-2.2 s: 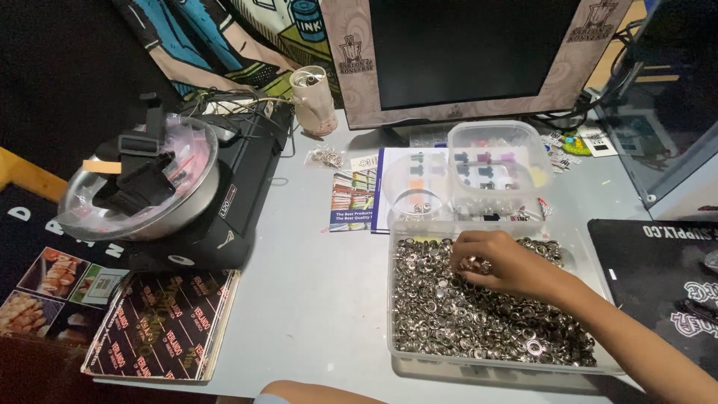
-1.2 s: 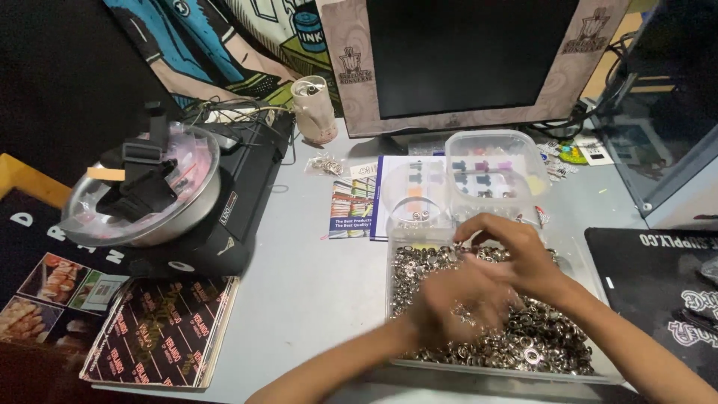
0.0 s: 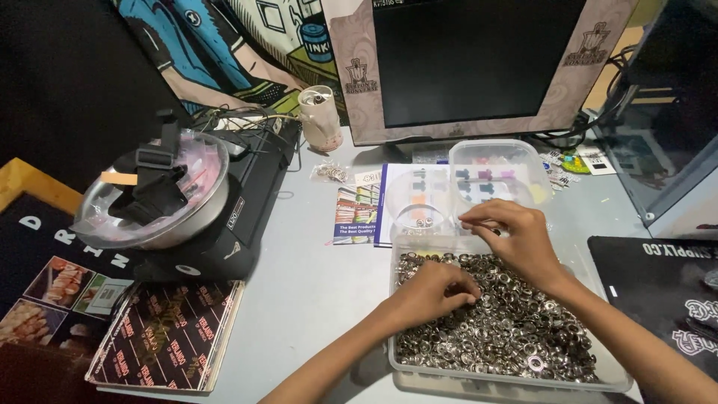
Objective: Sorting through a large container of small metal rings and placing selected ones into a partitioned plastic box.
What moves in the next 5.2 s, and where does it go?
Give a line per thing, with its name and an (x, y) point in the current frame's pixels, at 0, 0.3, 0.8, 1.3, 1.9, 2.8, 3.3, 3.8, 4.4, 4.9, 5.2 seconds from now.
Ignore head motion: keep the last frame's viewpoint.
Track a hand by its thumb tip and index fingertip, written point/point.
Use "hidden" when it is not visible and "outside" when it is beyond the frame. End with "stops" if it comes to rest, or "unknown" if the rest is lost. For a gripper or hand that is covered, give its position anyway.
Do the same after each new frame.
small silver metal ring: (464, 226) (429, 210) hidden hidden hidden hidden hidden hidden hidden hidden hidden
left hand: (472, 299)/(476, 293) (466, 310)/(469, 305) (445, 289)/(458, 282) (432, 266)/(463, 257) (433, 261)/(461, 253) (440, 266)/(465, 262) (445, 264)/(466, 261) (456, 246)/(460, 240) (463, 247)/(458, 242) stops
right hand: (469, 230)/(461, 220) (439, 209)/(432, 207) (484, 293)/(485, 304) (486, 334)/(472, 339) (472, 311)/(449, 311) (466, 343)/(459, 344) (477, 331)/(477, 346) (468, 258)/(464, 248) (466, 248)/(464, 241) stops

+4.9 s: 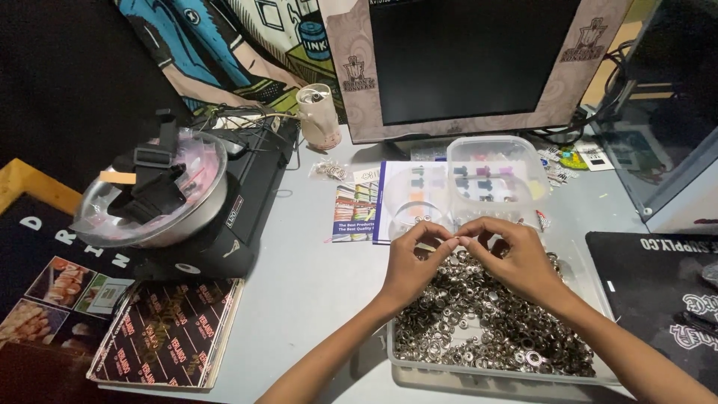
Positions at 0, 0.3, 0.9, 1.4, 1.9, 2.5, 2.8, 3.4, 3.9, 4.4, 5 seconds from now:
small silver metal ring: (457, 238) (456, 241) (458, 239) (413, 222) hidden hidden hidden hidden hidden hidden hidden
left hand: (460, 241)/(451, 238) (456, 244)/(452, 239) (459, 242)/(454, 238) (404, 221)/(412, 222) (441, 272)/(458, 267) (437, 286)/(450, 271) (453, 309)/(460, 295) (455, 300)/(467, 288) (456, 297)/(464, 285) (445, 268)/(461, 253) (445, 280)/(456, 254)
right hand: (465, 239)/(459, 233) (463, 244)/(459, 235) (463, 247)/(459, 234) (461, 274)/(455, 271) (493, 282)/(487, 270) (498, 273)/(485, 257) (488, 293)/(469, 281) (520, 274)/(535, 276) (507, 321)/(528, 319) (466, 297)/(456, 287) (467, 266)/(455, 265)

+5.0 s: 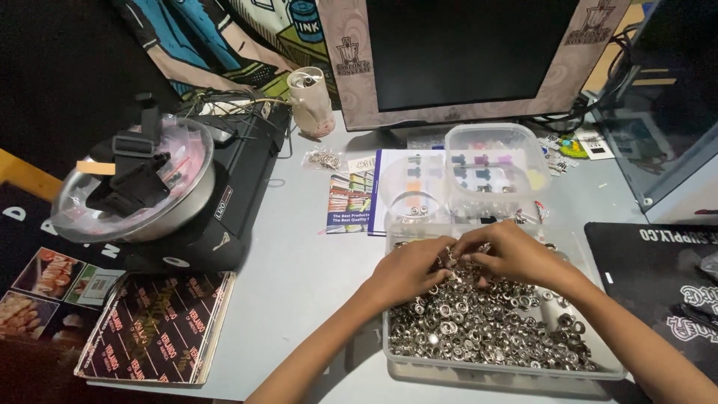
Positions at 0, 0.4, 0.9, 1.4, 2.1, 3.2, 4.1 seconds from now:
small silver metal ring: hidden hidden (477, 290) (472, 223) hidden hidden hidden
left hand: (443, 275)/(455, 248) (435, 266)/(456, 241) (437, 265)/(450, 252) (436, 270)/(449, 256) (415, 263)/(449, 235) (435, 271)/(443, 258) (436, 271)/(447, 255)
right hand: (466, 261)/(453, 259) (470, 251)/(467, 250) (483, 299)/(478, 292) (473, 227)/(468, 221) (457, 257)/(451, 251) (471, 287)/(474, 285) (465, 254)/(464, 248)

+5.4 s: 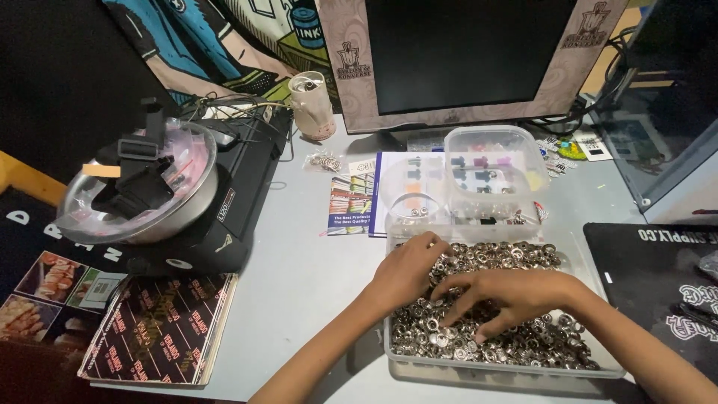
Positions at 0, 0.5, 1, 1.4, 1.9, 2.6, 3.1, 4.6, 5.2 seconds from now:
left hand: (426, 277)/(447, 255) (430, 272)/(445, 257) (432, 270)/(447, 260) (442, 282)/(448, 267) (439, 282)/(446, 271) (432, 271)/(446, 263) stops
right hand: (470, 337)/(445, 330) (483, 263)/(476, 250) (457, 306)/(455, 297) (462, 328)/(461, 314) (468, 309)/(468, 300) (472, 284)/(469, 271) (472, 305)/(472, 290) (505, 193)/(499, 184) (486, 240)/(491, 243)

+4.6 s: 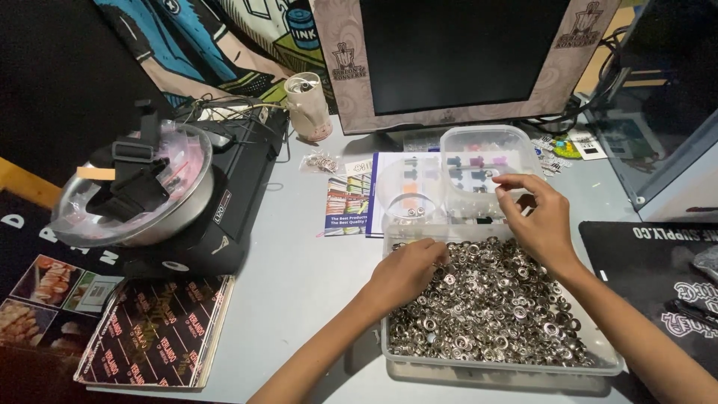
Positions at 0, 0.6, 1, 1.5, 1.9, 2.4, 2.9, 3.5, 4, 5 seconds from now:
small silver metal ring: hidden hidden hidden hidden hidden hidden hidden hidden (451, 262) (500, 188)
left hand: (427, 271)/(443, 260) (431, 270)/(441, 260) (415, 272)/(438, 253) (427, 271)/(440, 253) (426, 266)/(442, 251) (420, 263)/(443, 251) (422, 267)/(440, 255) (428, 267)/(443, 250) (441, 268)/(443, 261) (431, 281)/(443, 258)
right hand: (501, 192)/(495, 183) (483, 239)/(488, 242) (479, 299)/(471, 305) (489, 302)/(485, 313) (482, 265)/(472, 266) (474, 257)/(459, 248) (479, 268)/(455, 264) (466, 276)/(457, 259) (457, 267)/(449, 259) (498, 198)/(500, 185)

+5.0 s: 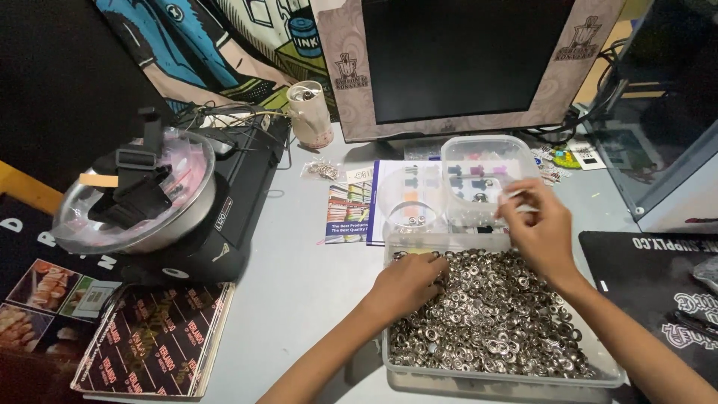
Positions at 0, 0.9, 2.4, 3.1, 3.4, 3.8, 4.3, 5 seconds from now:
small silver metal ring: hidden (461, 257) (424, 225) hidden hidden hidden hidden hidden
left hand: (433, 291)/(445, 268) (436, 286)/(445, 272) (421, 230)/(416, 228) (442, 253)/(443, 250) (435, 276)/(439, 269) (435, 279)/(437, 273) (437, 280)/(440, 271) (443, 272)/(447, 266)
right hand: (499, 209)/(502, 196) (469, 268)/(469, 270) (462, 250)/(456, 244) (459, 315)/(444, 302) (470, 302)/(467, 293) (471, 289)/(459, 283) (466, 283)/(459, 277) (461, 270)/(452, 260)

